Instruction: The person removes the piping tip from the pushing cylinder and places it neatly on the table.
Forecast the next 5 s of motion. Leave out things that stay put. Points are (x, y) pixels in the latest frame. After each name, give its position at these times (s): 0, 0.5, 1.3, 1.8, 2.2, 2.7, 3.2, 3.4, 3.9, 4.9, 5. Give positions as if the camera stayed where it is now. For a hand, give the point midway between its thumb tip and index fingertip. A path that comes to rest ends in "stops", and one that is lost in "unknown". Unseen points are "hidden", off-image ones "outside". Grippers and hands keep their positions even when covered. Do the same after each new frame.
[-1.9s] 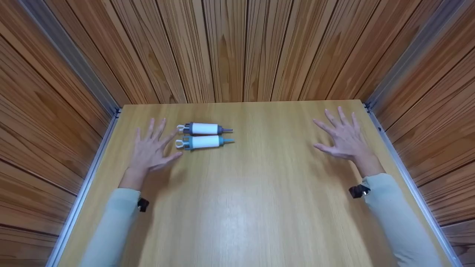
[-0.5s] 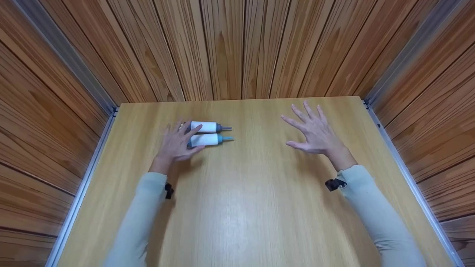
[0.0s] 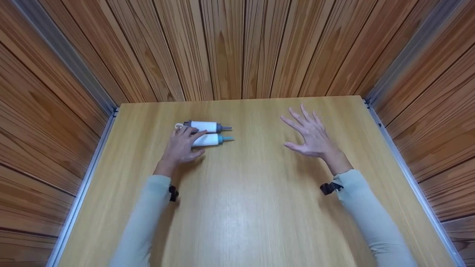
white piping cylinder with blue plunger end: (206, 140) (205, 139) (204, 143) (204, 143) (207, 140) (211, 140) (217, 139) (221, 139) (228, 141) (241, 144) (241, 144)
blue piping tip with screw collar: (223, 139) (224, 138) (224, 140) (224, 140) (227, 138) (232, 138) (238, 138) (242, 138) (251, 141) (264, 145) (264, 145)
left hand: (209, 141) (204, 144) (202, 144) (201, 144) (204, 143) (208, 142) (214, 141) (217, 142) (225, 144) (237, 146) (237, 146)
right hand: (287, 132) (288, 132) (289, 132) (290, 130) (286, 132) (284, 133) (280, 135) (279, 136) (274, 140) (266, 145) (265, 146)

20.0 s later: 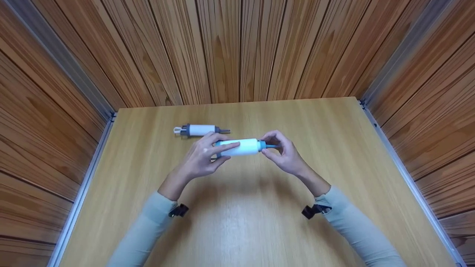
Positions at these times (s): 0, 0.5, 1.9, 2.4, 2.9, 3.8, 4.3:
white piping cylinder with blue plunger end: (240, 148) (234, 143) (214, 139) (211, 146) (209, 151) stops
left hand: (238, 152) (232, 150) (214, 142) (210, 149) (208, 153) (210, 154) (210, 150)

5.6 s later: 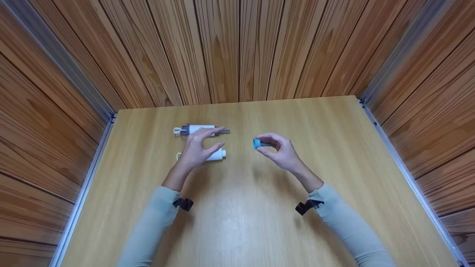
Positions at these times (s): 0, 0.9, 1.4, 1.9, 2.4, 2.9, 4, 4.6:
blue piping tip with screw collar: (259, 144) (255, 143) (254, 142) (253, 143) (252, 142) stops
left hand: (227, 136) (244, 140) (250, 142) stops

